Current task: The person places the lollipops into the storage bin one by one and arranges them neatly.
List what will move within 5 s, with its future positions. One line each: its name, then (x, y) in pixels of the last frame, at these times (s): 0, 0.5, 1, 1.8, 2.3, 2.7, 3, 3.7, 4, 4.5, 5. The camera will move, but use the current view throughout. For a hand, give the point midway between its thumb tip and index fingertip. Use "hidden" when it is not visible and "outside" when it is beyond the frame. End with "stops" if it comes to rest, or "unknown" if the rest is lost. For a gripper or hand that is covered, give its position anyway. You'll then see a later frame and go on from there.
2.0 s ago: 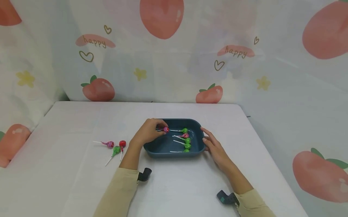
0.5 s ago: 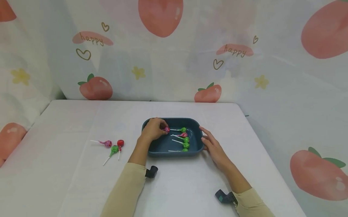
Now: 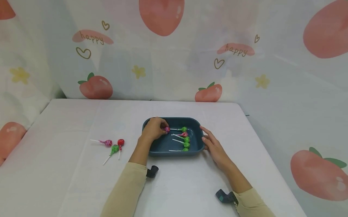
left hand: (174, 129) (174, 130) (174, 130) (174, 128) (176, 126) (170, 126) (163, 127) (134, 129) (123, 134) (119, 140) (116, 142)

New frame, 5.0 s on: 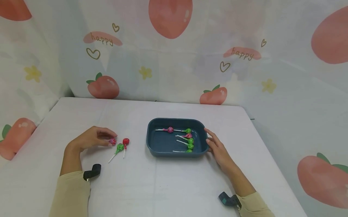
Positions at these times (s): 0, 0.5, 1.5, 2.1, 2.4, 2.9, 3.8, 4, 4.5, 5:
pink lollipop: (113, 142) (112, 142) (114, 128) (126, 125) (131, 122) (145, 124) (167, 129) (169, 128) (170, 130) (171, 132)
left hand: (121, 141) (120, 142) (122, 129) (133, 125) (138, 123) (152, 125) (174, 129) (175, 129) (178, 130) (178, 132)

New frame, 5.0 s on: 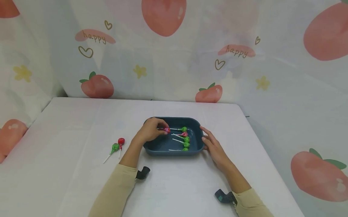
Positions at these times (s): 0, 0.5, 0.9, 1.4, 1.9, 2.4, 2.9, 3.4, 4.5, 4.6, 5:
left hand: (174, 131) (174, 132) (174, 132) (173, 133) (172, 132) (172, 133) (173, 131) (172, 129) (137, 128) (136, 130) (131, 136)

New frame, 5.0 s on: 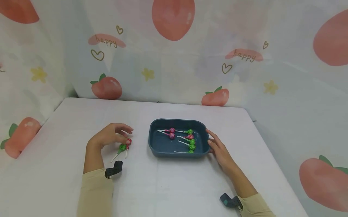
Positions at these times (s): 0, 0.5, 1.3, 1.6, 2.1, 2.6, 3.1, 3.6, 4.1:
green lollipop: (122, 148) (123, 147) (121, 143) (121, 142) (124, 134) (131, 127) (145, 124) (157, 127) (167, 132)
left hand: (138, 136) (131, 144) (129, 144) (129, 143) (131, 135) (139, 128) (153, 125) (165, 128) (173, 132)

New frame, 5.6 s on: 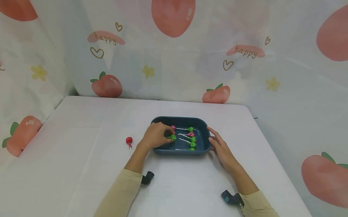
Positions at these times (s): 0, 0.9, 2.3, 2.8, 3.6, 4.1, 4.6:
left hand: (179, 138) (179, 138) (168, 130) (156, 127) (144, 137) (140, 138) (135, 139)

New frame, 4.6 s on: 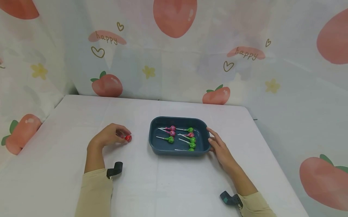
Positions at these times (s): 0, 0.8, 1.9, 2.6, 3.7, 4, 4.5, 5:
red lollipop: (128, 138) (130, 135) (140, 126) (150, 125) (162, 131) (166, 133) (172, 139) (171, 141)
left hand: (135, 138) (137, 137) (147, 126) (157, 126) (170, 133) (173, 134) (180, 140) (178, 141)

